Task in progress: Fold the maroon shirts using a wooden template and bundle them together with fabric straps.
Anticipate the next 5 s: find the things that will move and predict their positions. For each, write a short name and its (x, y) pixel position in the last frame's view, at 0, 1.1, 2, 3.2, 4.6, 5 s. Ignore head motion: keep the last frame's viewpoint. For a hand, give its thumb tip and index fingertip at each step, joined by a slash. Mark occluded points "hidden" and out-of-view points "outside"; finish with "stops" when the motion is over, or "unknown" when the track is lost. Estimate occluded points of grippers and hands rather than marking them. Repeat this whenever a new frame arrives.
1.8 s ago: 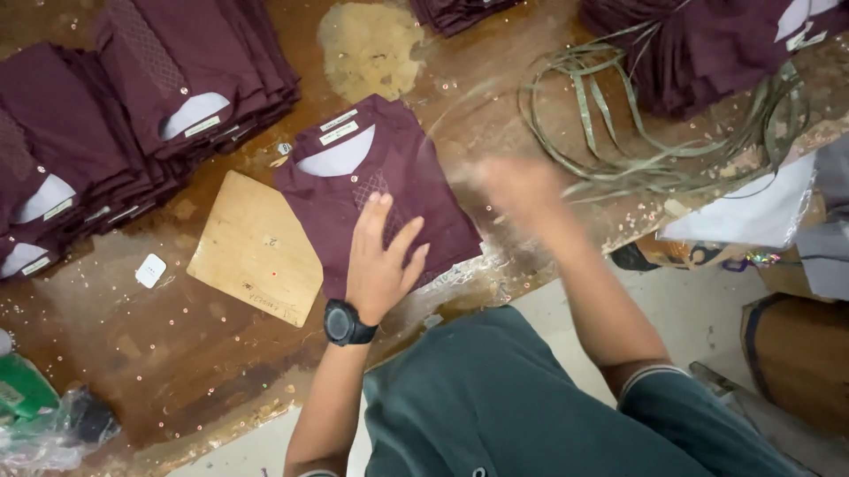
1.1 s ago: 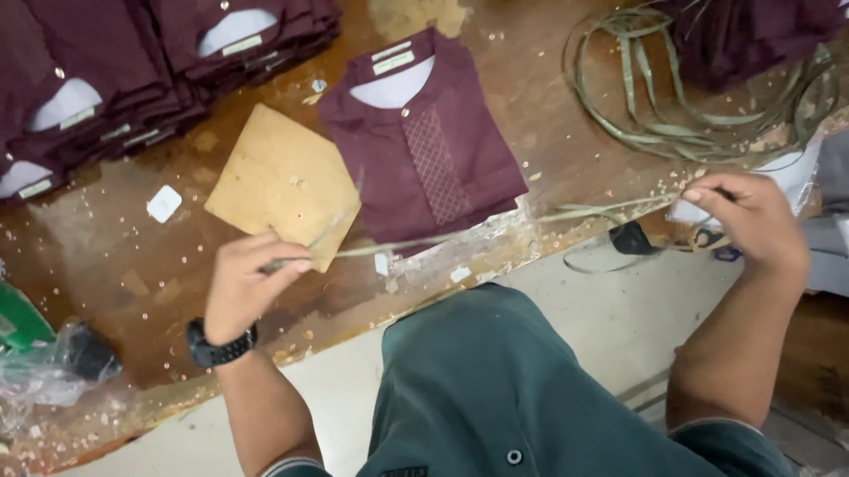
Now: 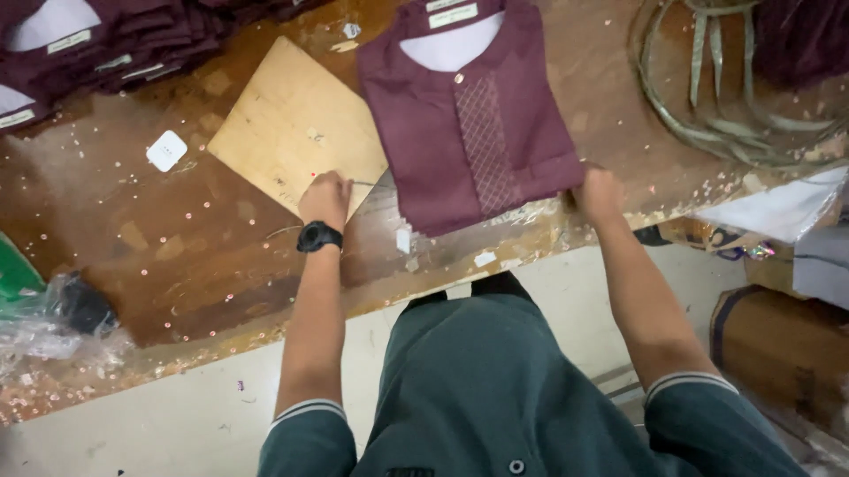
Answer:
olive green fabric strap: (371, 184) (369, 123) outside (601, 25) (504, 87) (518, 86)
left hand: (350, 185)/(340, 191) (321, 135)/(308, 146) (591, 64)/(660, 19) (565, 54)/(596, 3) (474, 89)/(509, 32) (433, 74)/(454, 40)
right hand: (577, 179)/(579, 182) (604, 76)/(599, 64) outside/(700, 2) outside (483, 90)/(483, 80) (581, 94)/(572, 104)

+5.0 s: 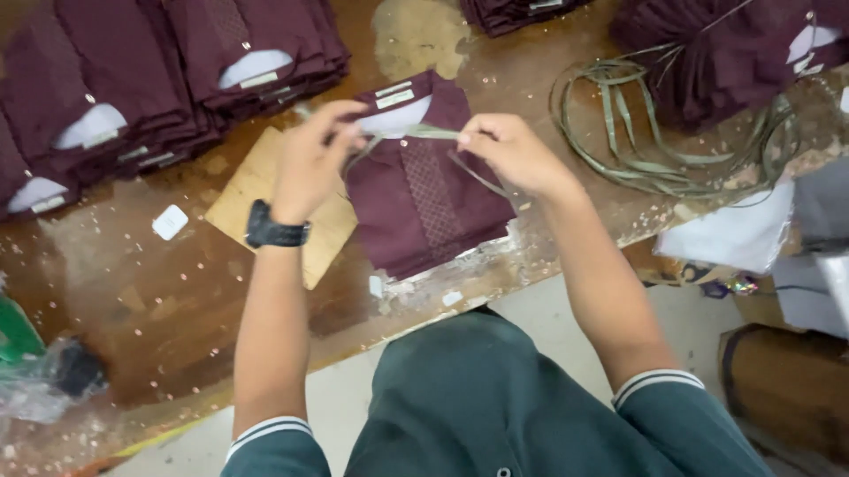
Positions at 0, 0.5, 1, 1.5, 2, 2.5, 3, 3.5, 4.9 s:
olive green fabric strap: (414, 133) (420, 164) (401, 148) (406, 177) (410, 170) (418, 168) (420, 172) stops
left hand: (348, 128)/(359, 105) (281, 207)/(282, 195) (195, 145)/(197, 132) (256, 242)/(258, 234) (296, 231)/(293, 211) (366, 187)/(368, 183) (366, 190)/(368, 190) (367, 187)/(370, 186) (362, 198)/(364, 200)
right hand: (465, 135)/(462, 143) (553, 125)/(555, 132) (495, 137)/(493, 137) (544, 145)/(544, 149) (524, 106)/(534, 120) (525, 114)/(534, 127) (505, 119)/(517, 116) (461, 166)/(464, 163) (480, 158)/(480, 161)

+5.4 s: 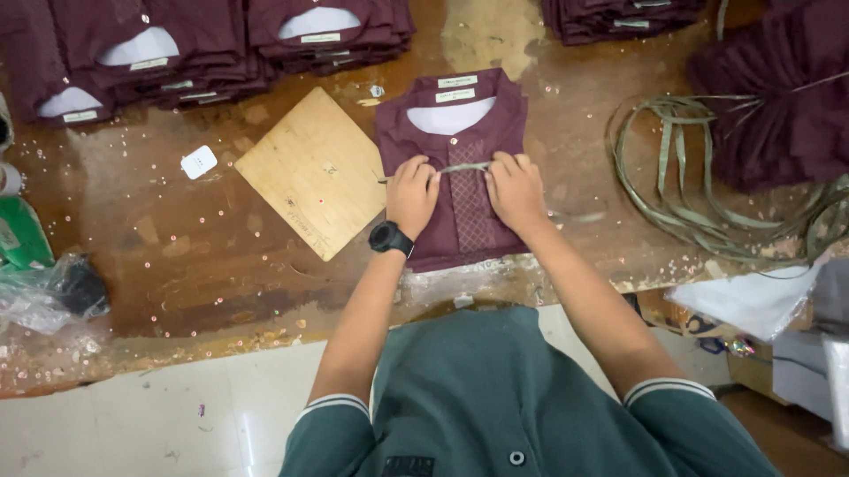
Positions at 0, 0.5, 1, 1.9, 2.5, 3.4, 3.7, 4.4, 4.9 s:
stack of folded maroon shirts: (459, 172) (459, 172) (459, 172) (459, 172) (459, 172) (458, 173) (462, 181) (487, 189) (483, 198)
olive green fabric strap: (460, 167) (461, 166) (462, 163) (465, 172) (458, 165) (467, 172) (473, 176) (478, 184) (483, 176)
left hand: (435, 172)/(431, 173) (438, 172)/(434, 170) (425, 171)/(425, 170) (385, 183)/(382, 182) (435, 214)/(441, 219) (454, 266)/(443, 265) (455, 237)/(439, 242) (467, 272)/(473, 245) (478, 293)/(487, 276)
right hand: (490, 171)/(497, 167) (497, 172)/(488, 156) (515, 163)/(508, 155) (547, 172)/(546, 177) (539, 89)/(548, 94) (435, 72)/(437, 77) (437, 95)/(438, 100) (484, 86)/(483, 97) (539, 38)/(535, 37)

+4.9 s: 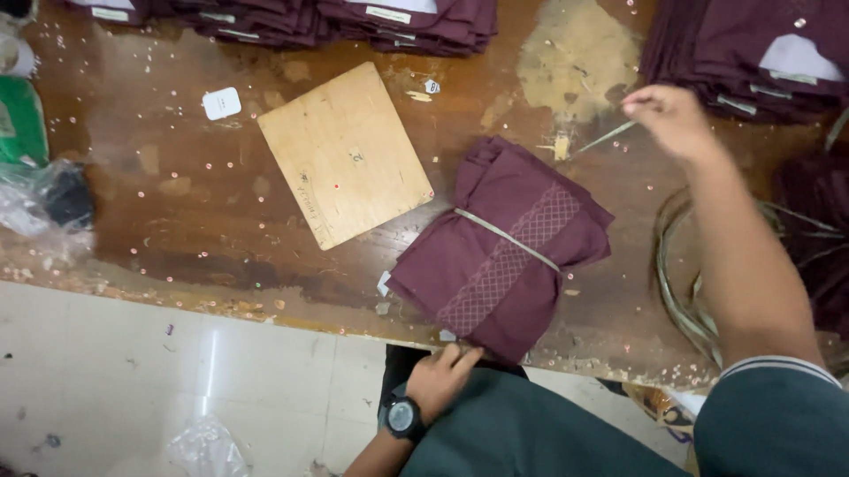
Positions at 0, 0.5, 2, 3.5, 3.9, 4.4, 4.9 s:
olive green fabric strap: (509, 240) (516, 259) (501, 261) (501, 254) stops
left hand: (462, 360)/(478, 347) (492, 272)/(512, 303) (475, 291)/(468, 306) (485, 289)/(477, 299) stops
right hand: (625, 109)/(619, 106) (492, 300)/(490, 289) (534, 273)/(523, 279) (517, 264)/(510, 255) (517, 260)/(510, 255) (495, 267)/(505, 247) (511, 263)/(508, 262)

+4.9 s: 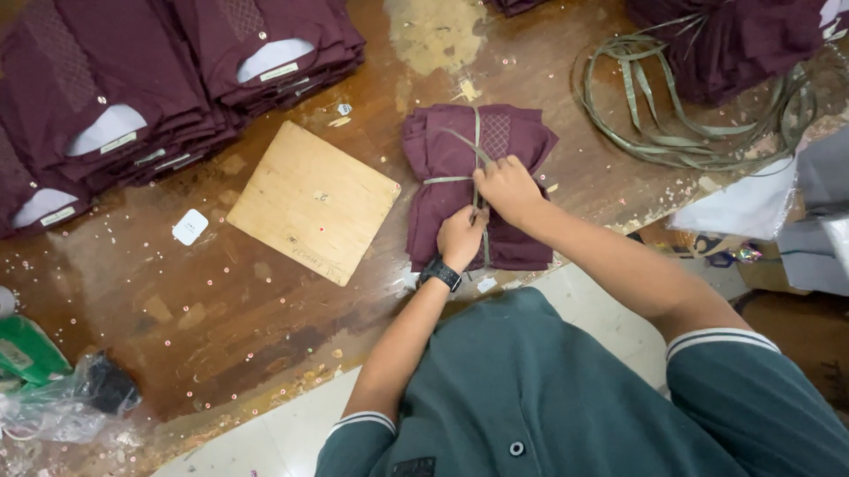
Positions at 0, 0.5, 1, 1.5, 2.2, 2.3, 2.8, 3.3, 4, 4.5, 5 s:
olive green fabric strap: (475, 179) (479, 182) (480, 182) (476, 170) (487, 165) (487, 162) (483, 164) (486, 166) (489, 176) stops
left hand: (485, 210)/(483, 222) (484, 216)/(478, 222) (481, 215)/(474, 222) (491, 206)/(477, 219) (501, 213)/(494, 208) (499, 213)/(493, 205) (502, 213)/(493, 208) (508, 212)/(493, 208) (484, 174)/(489, 167) (483, 176)/(483, 171) (490, 181)/(483, 178)
right hand: (489, 181)/(486, 181) (491, 224)/(479, 221) (481, 228)/(459, 222) (467, 85)/(461, 80) (458, 92)/(443, 87) (458, 97)/(443, 92) (534, 95)/(532, 89) (498, 192)/(496, 195) (505, 201)/(500, 201) (521, 223)/(515, 221) (546, 157)/(548, 159)

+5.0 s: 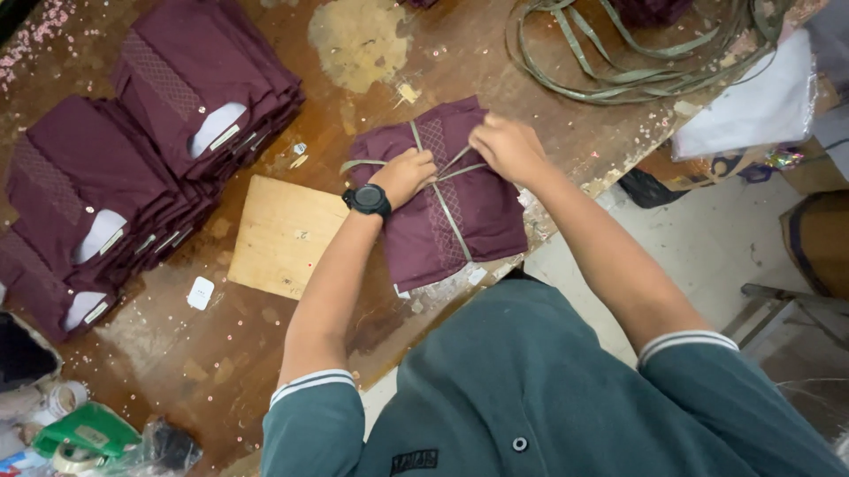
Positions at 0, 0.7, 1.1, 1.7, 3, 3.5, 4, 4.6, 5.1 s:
olive green fabric strap: (435, 179) (432, 171) (435, 173) (435, 177) (434, 184) (437, 181) (441, 192) (438, 192) (441, 199)
left hand: (439, 180)/(431, 178) (435, 174)/(426, 172) (436, 174)/(426, 171) (434, 176)/(427, 172) (437, 177)/(432, 176) (437, 177)/(435, 176) (440, 184)/(439, 183) (436, 198)/(432, 200) (442, 206)/(443, 209)
right hand: (476, 143)/(481, 144) (431, 183)/(436, 176) (423, 184)/(432, 179) (437, 182)/(437, 181) (438, 186)/(443, 190) (453, 179)/(452, 187) (468, 230)/(463, 234) (465, 242)/(460, 241) (467, 249)/(465, 248)

